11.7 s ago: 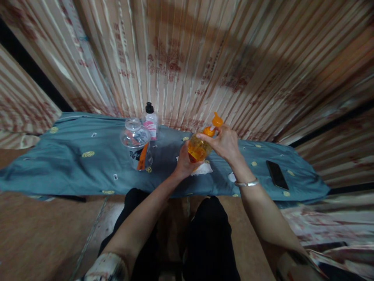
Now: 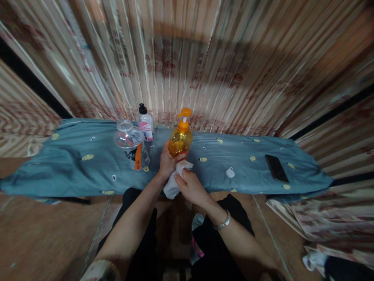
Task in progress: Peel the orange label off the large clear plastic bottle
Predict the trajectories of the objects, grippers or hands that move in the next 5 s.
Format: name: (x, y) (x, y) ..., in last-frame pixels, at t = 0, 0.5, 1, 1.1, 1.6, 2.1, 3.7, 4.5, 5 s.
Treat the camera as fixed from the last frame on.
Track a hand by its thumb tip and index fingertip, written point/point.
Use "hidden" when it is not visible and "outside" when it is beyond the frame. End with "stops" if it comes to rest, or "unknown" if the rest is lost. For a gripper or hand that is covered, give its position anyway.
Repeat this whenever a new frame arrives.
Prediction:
orange pump soap bottle: (181, 139) (188, 148) (191, 151) (192, 151) (192, 150) (175, 147) (180, 136) (223, 135) (231, 135)
white tissue: (176, 179) (219, 137) (179, 141) (179, 144) (203, 150) hidden (192, 165) stops
left hand: (185, 154)/(174, 143) (190, 163)/(182, 148) (194, 168)/(189, 151) (194, 167)/(185, 146) (194, 166)/(184, 145) (183, 158)/(172, 146) (187, 150)/(174, 141) (224, 150)/(215, 134) (221, 163)/(214, 146)
right hand: (174, 175)/(178, 180) (220, 140)/(207, 138) (190, 119)/(183, 130) (190, 127)/(184, 134) (206, 134)/(191, 137) (194, 142)/(180, 154) (173, 161)/(187, 140) (216, 148)/(233, 137) (219, 147)/(235, 137)

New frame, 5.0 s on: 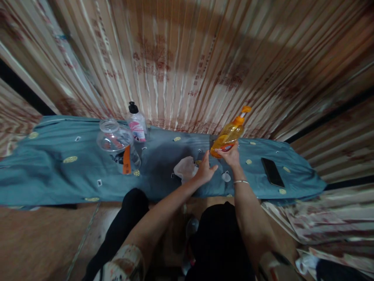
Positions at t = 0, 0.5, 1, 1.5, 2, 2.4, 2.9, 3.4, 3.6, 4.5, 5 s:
white tissue: (186, 169) (186, 169) (190, 175) (186, 176) stops
small clear bottle with pink label: (137, 127) (137, 127) (137, 127) (137, 127) (137, 126) (169, 142) (177, 153) (176, 158) stops
black bottle cap: (133, 108) (133, 108) (133, 108) (133, 108) (135, 111) (178, 121) (190, 135) (185, 136) (183, 135) (182, 136) (185, 136)
left hand: (217, 167)/(211, 149) (205, 182)/(203, 162) (185, 179)/(182, 162) (172, 167)/(168, 154) (172, 163)/(163, 148) (177, 159)/(155, 135) (179, 168)/(172, 146) (179, 175)/(172, 153) (177, 174)/(170, 150) (175, 171)/(168, 150) (174, 172)/(169, 150)
right hand: (216, 150)/(232, 140) (220, 156)/(238, 146) (211, 151)/(211, 154) (141, 126)/(152, 106) (130, 126)/(139, 114) (167, 131)/(175, 131) (181, 135)/(182, 137) (185, 141)/(182, 137) (188, 140)/(187, 136) (182, 139)/(184, 135) (184, 140)/(181, 137)

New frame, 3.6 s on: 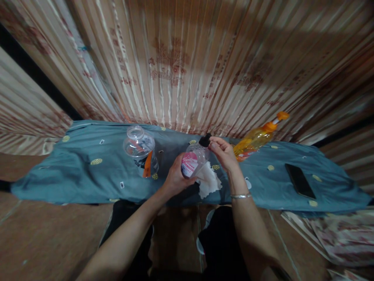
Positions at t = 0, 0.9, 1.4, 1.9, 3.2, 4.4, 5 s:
small clear bottle with pink label: (193, 161) (192, 160) (194, 160) (194, 160) (187, 155) hidden (206, 159)
black bottle cap: (205, 140) (205, 141) (209, 142) (213, 141) (223, 162) hidden hidden
left hand: (196, 178)/(188, 154) (192, 176)/(186, 154) (192, 177)/(187, 154) (192, 176)/(188, 153) (186, 171)/(179, 149) (188, 180)/(177, 158) (144, 171)/(115, 157)
right hand: (210, 145)/(206, 140) (205, 144)/(205, 139) (208, 146)/(202, 142) (211, 146)/(209, 140) (202, 167)/(199, 165) unknown

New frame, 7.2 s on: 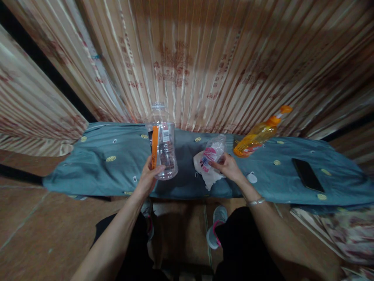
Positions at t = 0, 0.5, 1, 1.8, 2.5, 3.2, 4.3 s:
large clear bottle with orange label: (162, 143) (152, 137) (160, 138) (168, 149) (172, 157) (177, 157) (177, 155)
left hand: (165, 165)/(160, 155) (143, 155)/(152, 152) (153, 162)/(160, 157) (153, 166)/(159, 154) (149, 165)/(157, 159) (152, 164)/(163, 162) (157, 175)/(164, 158)

